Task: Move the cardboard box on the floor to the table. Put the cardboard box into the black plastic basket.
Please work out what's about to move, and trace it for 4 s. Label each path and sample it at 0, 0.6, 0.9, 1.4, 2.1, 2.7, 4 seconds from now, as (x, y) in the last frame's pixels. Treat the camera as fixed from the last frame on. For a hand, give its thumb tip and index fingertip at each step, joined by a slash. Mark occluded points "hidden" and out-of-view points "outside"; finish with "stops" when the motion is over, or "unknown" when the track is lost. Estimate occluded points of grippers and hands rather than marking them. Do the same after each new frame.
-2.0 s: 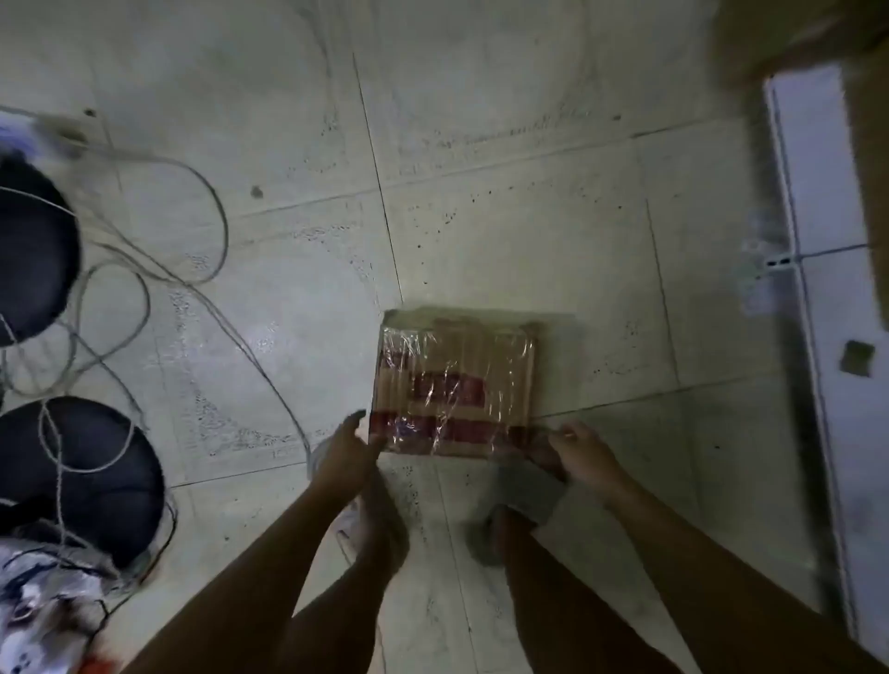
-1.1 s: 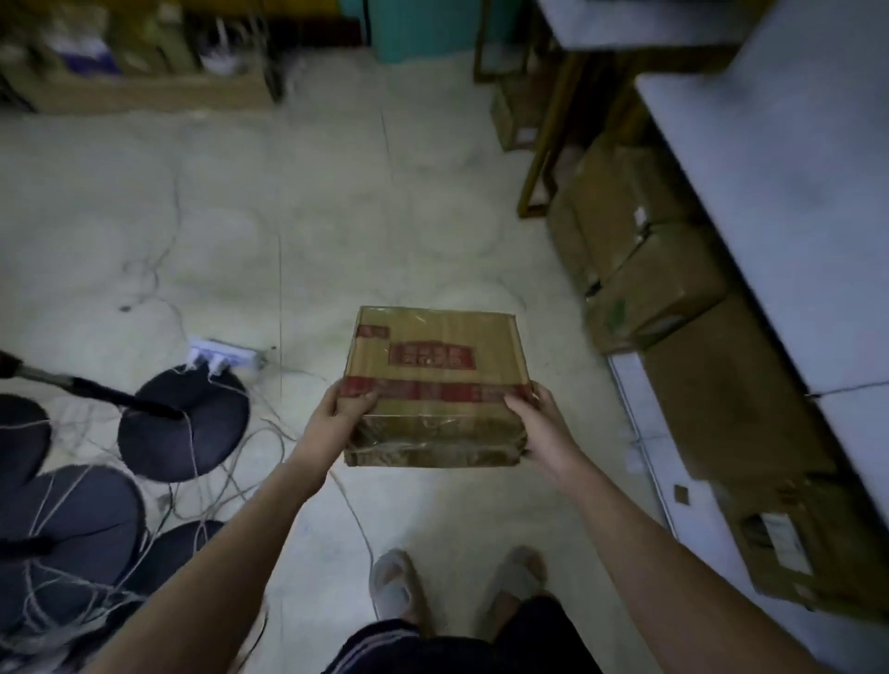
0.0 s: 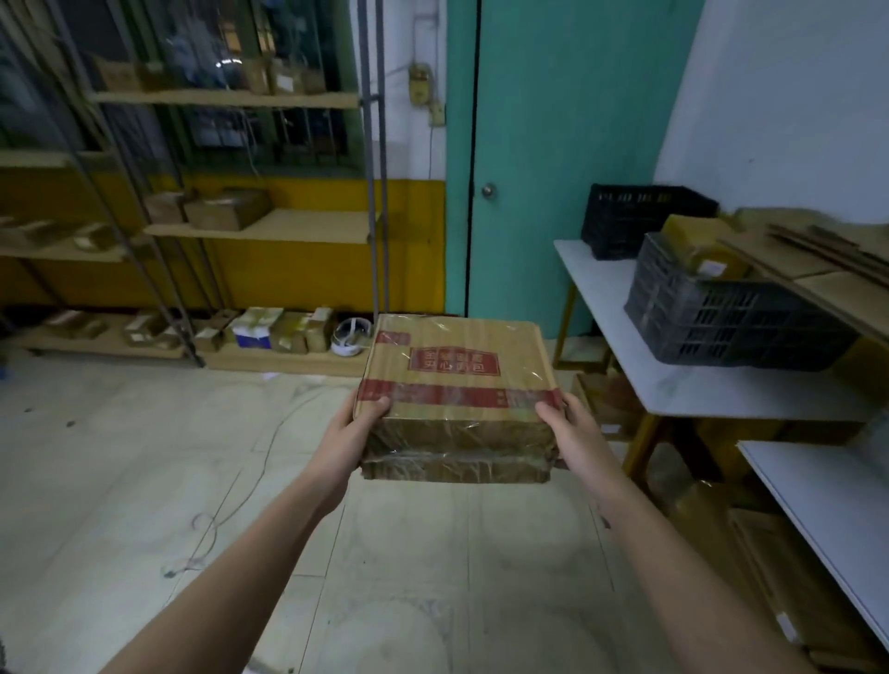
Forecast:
taped cardboard box with red stripe: (457, 395) (428, 265) (452, 238) (477, 212) (522, 211) (585, 238) (615, 247)
left hand: (389, 398)/(391, 384) (384, 255)/(384, 251) (415, 230)/(415, 228) (449, 199)/(446, 203) (501, 202)/(505, 201) (575, 227)/(581, 223) (594, 248)/(613, 244)
right hand: (539, 398)/(539, 388) (479, 270)/(485, 266) (493, 243)/(495, 239) (511, 214)/(514, 213) (543, 219)/(550, 223) (592, 243)/(611, 252) (611, 255)/(629, 265)

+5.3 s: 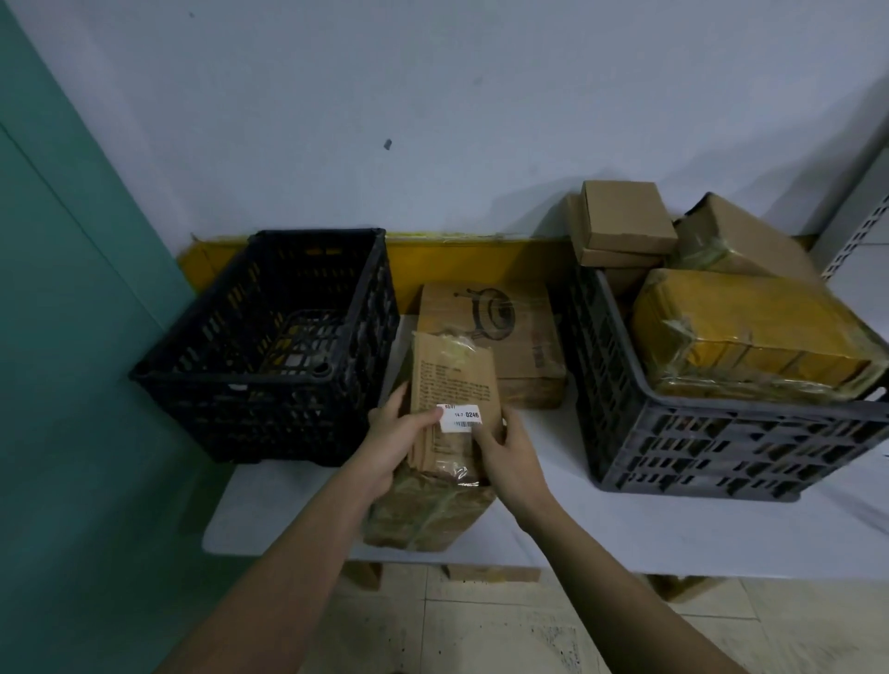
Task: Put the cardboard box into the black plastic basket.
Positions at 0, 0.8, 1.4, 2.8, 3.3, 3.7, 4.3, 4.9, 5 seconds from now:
taped cardboard box with red stripe: (444, 438) (456, 436) (472, 384) (521, 314) (486, 272) (447, 217) (276, 201) (279, 299) (284, 307)
left hand: (442, 410)/(427, 384) (454, 403)/(409, 367) (408, 387)/(385, 338) (464, 329)/(421, 259) (418, 291)/(406, 251) (363, 217)/(341, 183) (172, 292)/(165, 280) (205, 334)/(190, 295) (204, 334)/(190, 295)
right hand: (472, 416)/(484, 403) (505, 416)/(488, 415) (541, 413)/(554, 405) (591, 289)/(583, 315) (535, 315)/(580, 258) (498, 269)/(519, 219) (319, 210)/(342, 182) (305, 295)/(321, 276) (305, 312)/(325, 290)

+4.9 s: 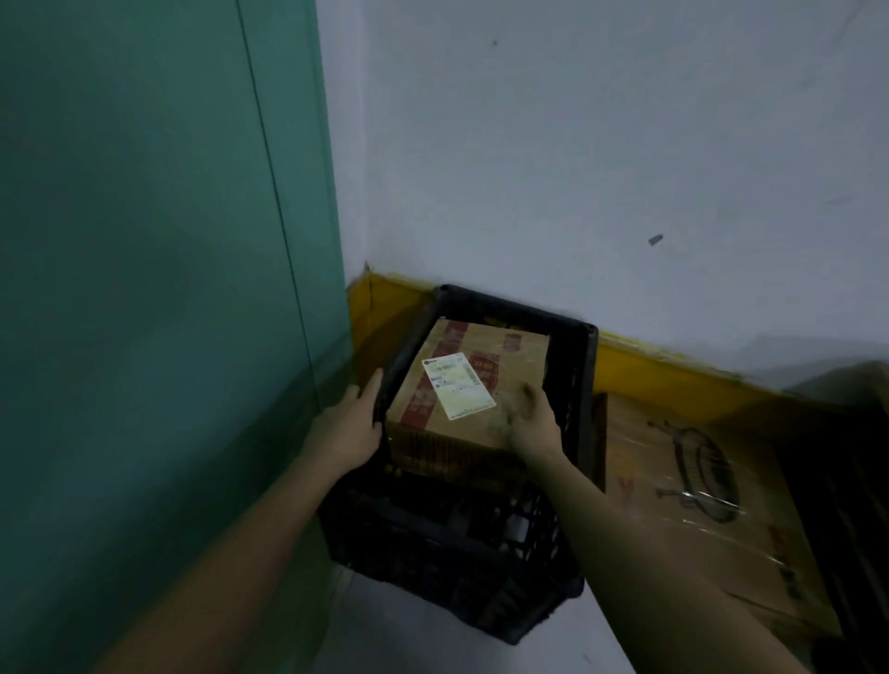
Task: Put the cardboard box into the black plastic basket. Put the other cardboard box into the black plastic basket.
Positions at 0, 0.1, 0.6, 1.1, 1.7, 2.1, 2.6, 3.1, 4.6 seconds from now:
flat cardboard box with grill drawing: (708, 507) (708, 507) (708, 507) (708, 507) (708, 507) (708, 507) (709, 511) (688, 569) outside
left hand: (381, 418)/(377, 363) (380, 417)/(376, 363) (363, 426)/(377, 361) (379, 423)/(378, 364) (491, 383)/(463, 351) (665, 426)/(639, 403) (653, 549)/(630, 506) (634, 622)/(593, 585) outside/(771, 657)
right hand: (511, 405)/(530, 380) (497, 418)/(520, 391) (445, 471)/(448, 408) (453, 464)/(452, 403) (552, 391)/(550, 376) (715, 442)/(713, 432) (810, 588)/(825, 577) (808, 654)/(830, 654) outside

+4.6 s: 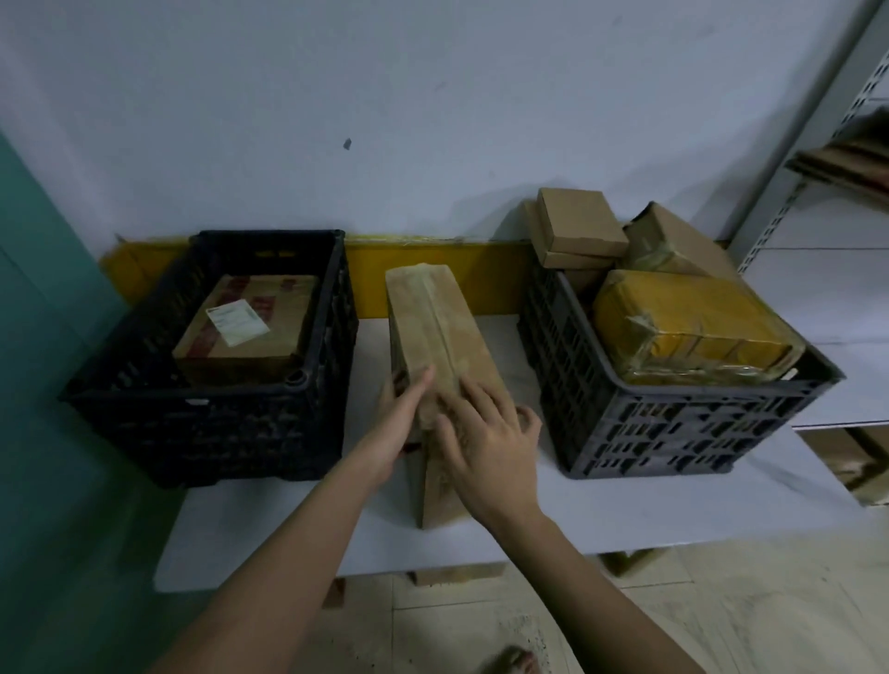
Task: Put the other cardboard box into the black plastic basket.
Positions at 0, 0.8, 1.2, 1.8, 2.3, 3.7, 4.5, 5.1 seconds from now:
flat cardboard box with grill drawing: (444, 382) (415, 397) (408, 397) (386, 299) (381, 244) (210, 317) (222, 316) (228, 308)
left hand: (434, 366)/(421, 370) (466, 357)/(373, 338) (432, 370)/(357, 345) (303, 319)/(266, 278) (328, 296)/(252, 236) (100, 281)/(102, 308) (142, 287)/(106, 240) (467, 273)/(454, 256)
right hand: (444, 414)/(442, 389) (441, 406)/(444, 365) (468, 410)/(451, 395) (507, 361)/(490, 361) (520, 302)/(504, 292) (316, 326)/(322, 325) (292, 327)/(311, 328) (514, 265)/(512, 251)

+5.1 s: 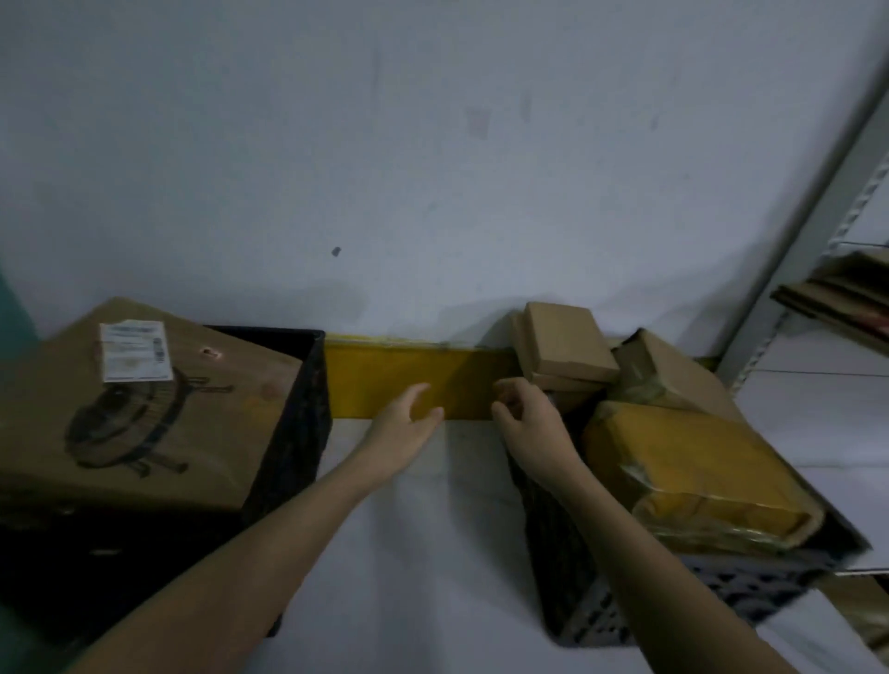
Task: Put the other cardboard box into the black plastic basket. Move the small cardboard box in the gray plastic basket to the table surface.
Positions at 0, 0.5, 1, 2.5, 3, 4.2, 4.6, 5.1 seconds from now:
small flat cardboard box: (568, 341) (568, 341) (568, 341) (493, 322) (419, 360) (360, 467) (359, 454) (355, 443)
small flat cardboard box: (553, 377) (553, 377) (553, 377) (576, 351) (536, 346) (429, 466) (422, 458) (415, 441)
left hand: (443, 404)/(431, 380) (589, 461)/(581, 440) (613, 453)/(594, 433) (470, 337)/(455, 325) (400, 384)/(375, 374) (367, 518)/(362, 486) (363, 513)/(366, 474) (361, 501)/(364, 460)
right hand: (494, 400)/(493, 382) (689, 446)/(677, 433) (731, 419)/(720, 420) (569, 363)/(615, 336) (569, 348)/(579, 338) (456, 477)/(468, 458) (416, 507)/(409, 473) (406, 494)/(401, 454)

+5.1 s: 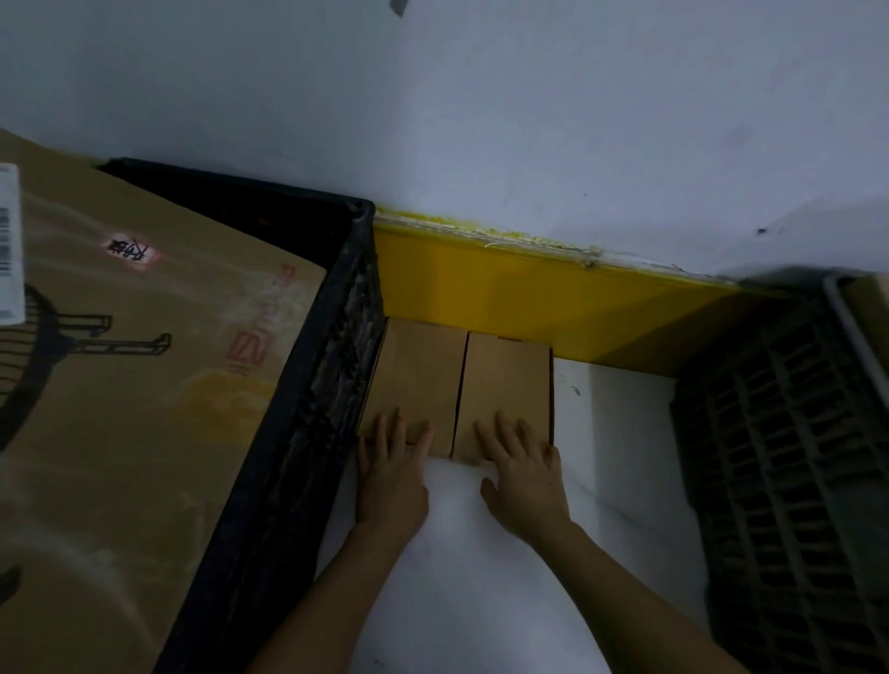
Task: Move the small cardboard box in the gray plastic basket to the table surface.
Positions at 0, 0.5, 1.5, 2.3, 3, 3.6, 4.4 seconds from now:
small flat cardboard box: (506, 396) (506, 402) (619, 478) stops
left hand: (416, 475)/(426, 415) (430, 456)/(433, 410) outside outside outside outside outside
right hand: (482, 478)/(482, 416) (533, 437)/(521, 400) outside outside outside outside unknown

